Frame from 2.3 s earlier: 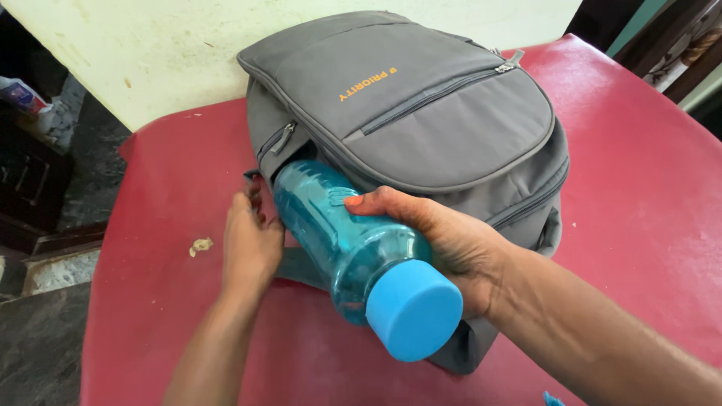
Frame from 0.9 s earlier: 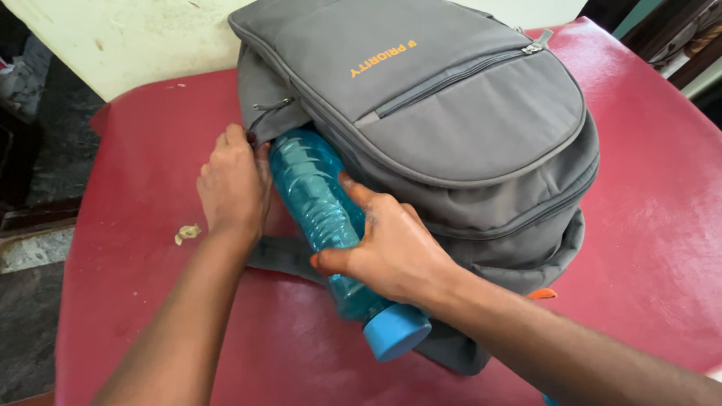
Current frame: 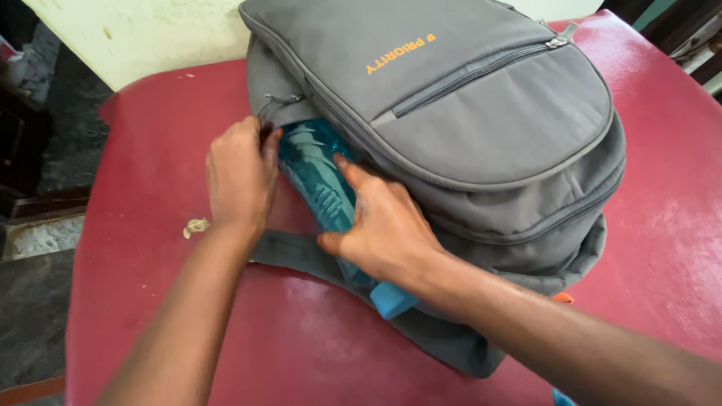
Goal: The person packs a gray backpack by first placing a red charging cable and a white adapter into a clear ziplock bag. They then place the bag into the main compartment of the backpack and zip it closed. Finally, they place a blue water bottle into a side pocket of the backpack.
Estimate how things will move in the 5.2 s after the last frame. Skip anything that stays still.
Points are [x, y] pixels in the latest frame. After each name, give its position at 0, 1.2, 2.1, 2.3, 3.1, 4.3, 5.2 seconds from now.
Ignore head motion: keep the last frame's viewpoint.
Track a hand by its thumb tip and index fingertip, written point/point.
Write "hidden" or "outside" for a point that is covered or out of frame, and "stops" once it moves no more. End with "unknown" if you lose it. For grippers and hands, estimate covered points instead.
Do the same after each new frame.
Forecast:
blue water bottle: [332, 205] [323, 179] [309, 173] [312, 179] [314, 172] [302, 173] [288, 170]
left hand: [276, 134]/[265, 133] [382, 239]/[309, 183] [357, 228]/[289, 171] [343, 188]/[274, 154] [265, 153]/[247, 136] [274, 161]/[252, 157] [355, 66]/[288, 109]
right hand: [326, 243]/[344, 150] [394, 198]/[408, 98] [404, 187]/[414, 147] [394, 185]/[412, 146] [337, 234]/[309, 203] [297, 227]/[299, 218] outside/[507, 15]

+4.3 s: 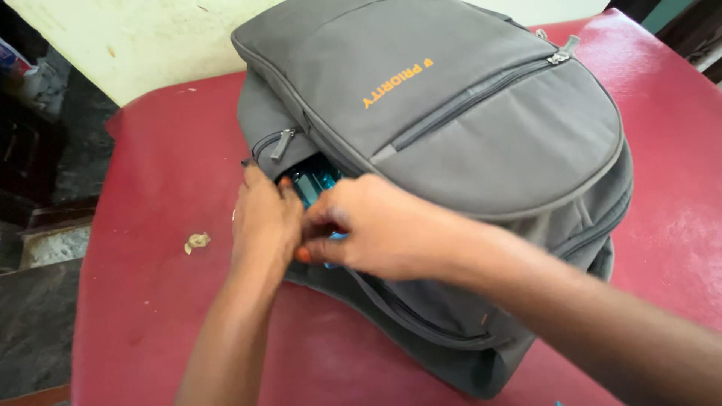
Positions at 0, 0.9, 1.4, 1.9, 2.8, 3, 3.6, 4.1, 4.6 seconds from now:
blue water bottle: [312, 189] [298, 186] [344, 244] [315, 231] [323, 199] stops
gray backpack: [440, 158] [448, 158] [441, 163] [437, 148] [470, 170] stops
left hand: [283, 177]/[261, 172] [367, 80]/[297, 123] [318, 102]/[335, 109] [314, 95]/[315, 85] [450, 118]/[415, 75] [463, 122]/[436, 73] [456, 120]/[419, 69] [385, 142]/[346, 111] [234, 252]/[221, 259]
right hand: [309, 253]/[310, 242] [499, 5]/[522, 20] [517, 6]/[533, 25] unknown

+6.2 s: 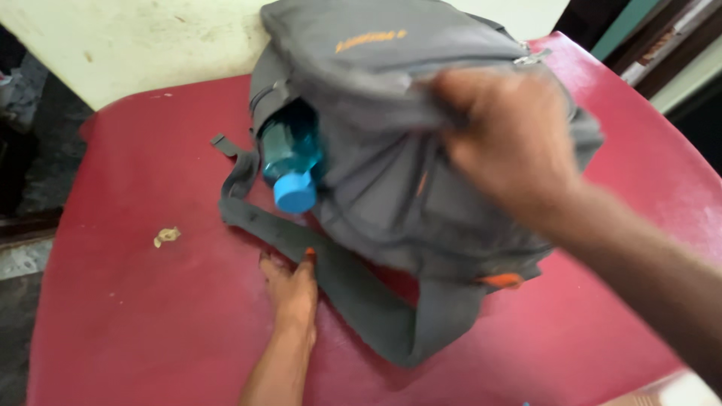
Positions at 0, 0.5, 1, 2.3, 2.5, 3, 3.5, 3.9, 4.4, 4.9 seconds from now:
blue water bottle: [289, 152] [298, 133] [308, 115] [284, 153] stops
gray backpack: [417, 147] [452, 107] [423, 105] [432, 91] [432, 91] [411, 99] [413, 115] [421, 113] [409, 119] [409, 119]
left hand: [312, 252]/[270, 242] [301, 161]/[313, 164] [231, 117]/[257, 119] unknown

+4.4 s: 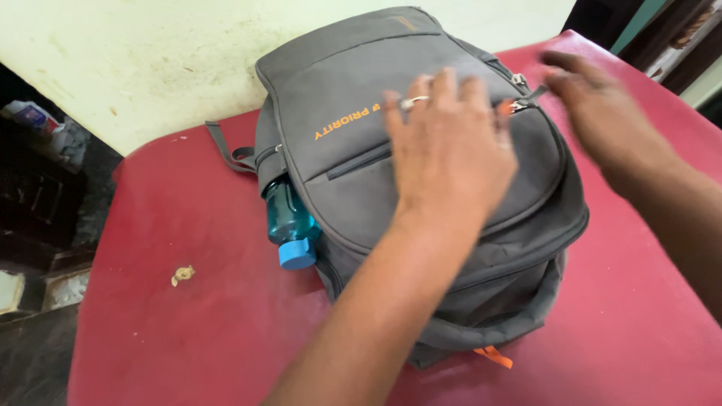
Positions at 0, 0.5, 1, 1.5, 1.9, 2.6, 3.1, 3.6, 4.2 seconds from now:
left hand: [501, 116]/[472, 97] [439, 186]/[424, 127] [389, 75]/[361, 43] [387, 84]/[361, 55] [403, 110]/[385, 77] [447, 172]/[439, 118] [450, 205]/[418, 155] [462, 237]/[427, 176] [460, 235]/[421, 174]
right hand: [556, 90]/[551, 72] [449, 195]/[449, 144] [403, 74]/[394, 42] [401, 87]/[393, 58] [412, 104]/[403, 68] [450, 158]/[445, 107] [465, 213]/[477, 150] [494, 259]/[507, 185] [502, 241]/[506, 171]

